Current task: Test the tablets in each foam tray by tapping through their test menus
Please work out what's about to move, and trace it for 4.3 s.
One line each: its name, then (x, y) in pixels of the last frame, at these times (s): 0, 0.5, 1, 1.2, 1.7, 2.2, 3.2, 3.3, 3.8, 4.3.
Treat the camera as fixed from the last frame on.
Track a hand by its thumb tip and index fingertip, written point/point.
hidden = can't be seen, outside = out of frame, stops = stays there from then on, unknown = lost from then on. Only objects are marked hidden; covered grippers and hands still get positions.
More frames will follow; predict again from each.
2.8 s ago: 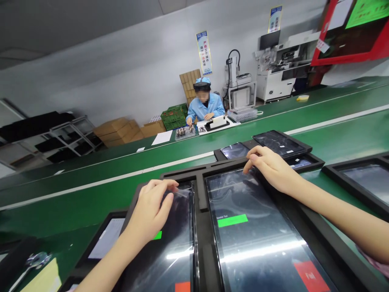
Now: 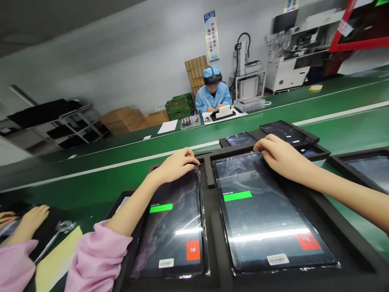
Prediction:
left hand: (193, 166)/(199, 167) (175, 191)/(185, 181) (172, 221)/(181, 202) (169, 226)/(182, 204) (183, 193)/(193, 185) (200, 184)/(201, 186) (196, 181)/(202, 180) stops
right hand: (259, 151)/(257, 157) (273, 198)/(260, 201) (276, 187)/(262, 194) (279, 186)/(266, 193) (287, 170)/(277, 166) (287, 172)/(275, 168) (288, 171)/(278, 171) (289, 171)/(278, 171) (288, 172)/(269, 165) (287, 171)/(271, 165)

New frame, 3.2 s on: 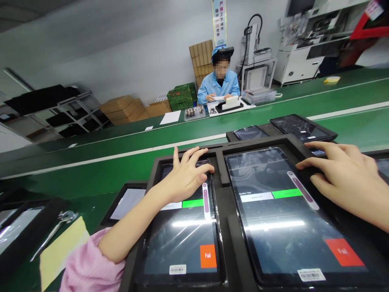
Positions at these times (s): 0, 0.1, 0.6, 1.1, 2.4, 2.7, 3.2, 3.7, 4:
left hand: (210, 178)/(212, 176) (210, 177)/(213, 175) (212, 175)/(212, 173) (211, 177)/(211, 174) (199, 167)/(203, 170) (161, 200)/(163, 208) (142, 253)/(131, 256) (148, 254)/(140, 243) (164, 213)/(153, 204)
right hand: (313, 170)/(298, 169) (314, 170)/(297, 169) (311, 170)/(287, 161) (311, 170)/(290, 162) (311, 170)/(295, 163) (314, 165)/(299, 154) unknown

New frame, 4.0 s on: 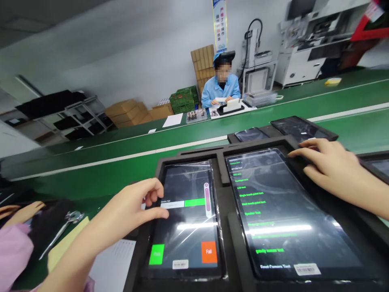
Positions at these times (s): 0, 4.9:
left hand: (167, 211)/(158, 203) (217, 174)/(224, 180)

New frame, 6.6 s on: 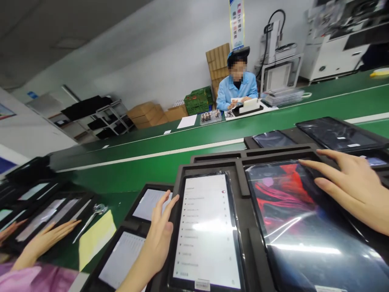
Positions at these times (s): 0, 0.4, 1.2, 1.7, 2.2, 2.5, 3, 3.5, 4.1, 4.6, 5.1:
black tablet in plastic film: (205, 227) (205, 227) (205, 227) (205, 227) (205, 227) (205, 227) (205, 227) (205, 227) (205, 227) (205, 227) (207, 219)
left hand: (170, 221)/(178, 198) (178, 218)/(178, 196) (182, 248)/(187, 218) (176, 245)/(175, 211) (168, 266)/(183, 230) (171, 259)/(174, 219) (178, 243)/(186, 212) (183, 219)/(191, 204) (221, 178)/(218, 182) (214, 174)/(213, 179) (213, 166)/(215, 170)
right hand: (316, 180)/(300, 165) (328, 183)/(309, 166) (320, 201)/(297, 177) unknown

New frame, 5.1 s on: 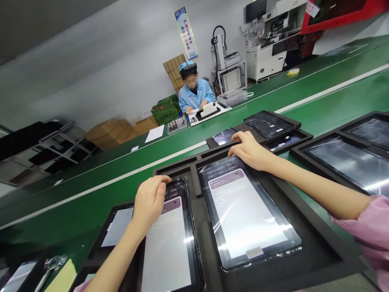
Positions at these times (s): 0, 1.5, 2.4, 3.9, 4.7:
black tablet in plastic film: (167, 235) (166, 213) (169, 241) stops
left hand: (164, 182)/(172, 184) (170, 193)/(175, 178) (181, 199)/(192, 197) (166, 218)/(166, 183) (162, 203)/(163, 185)
right hand: (230, 147)/(230, 158) (242, 180)/(232, 153) (268, 170)/(256, 169) (250, 194)/(244, 193) (251, 191)/(241, 190)

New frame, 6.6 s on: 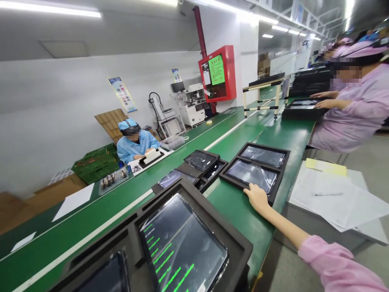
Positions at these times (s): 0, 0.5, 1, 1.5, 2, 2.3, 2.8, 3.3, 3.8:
black foam tray: (258, 165) (265, 149) (265, 149) (265, 149) (265, 149) (265, 149) hidden hidden hidden
black tablet in plastic film: (252, 175) (263, 156) stops
black tablet in plastic film: (263, 157) (268, 143) (268, 143) (268, 143) (268, 143) (268, 143) hidden hidden hidden
black foam tray: (137, 268) (137, 268) (214, 211) (245, 180) (243, 184) stops
black tablet in plastic film: (103, 278) (103, 278) (200, 250) (241, 186) (240, 189) stops
black tablet in plastic film: (181, 247) (181, 247) (235, 190) (251, 171) hidden hidden hidden hidden hidden
right hand: (244, 195)/(244, 194) (243, 184)/(241, 199) (273, 181)/(270, 189) (273, 194)/(271, 195) unknown

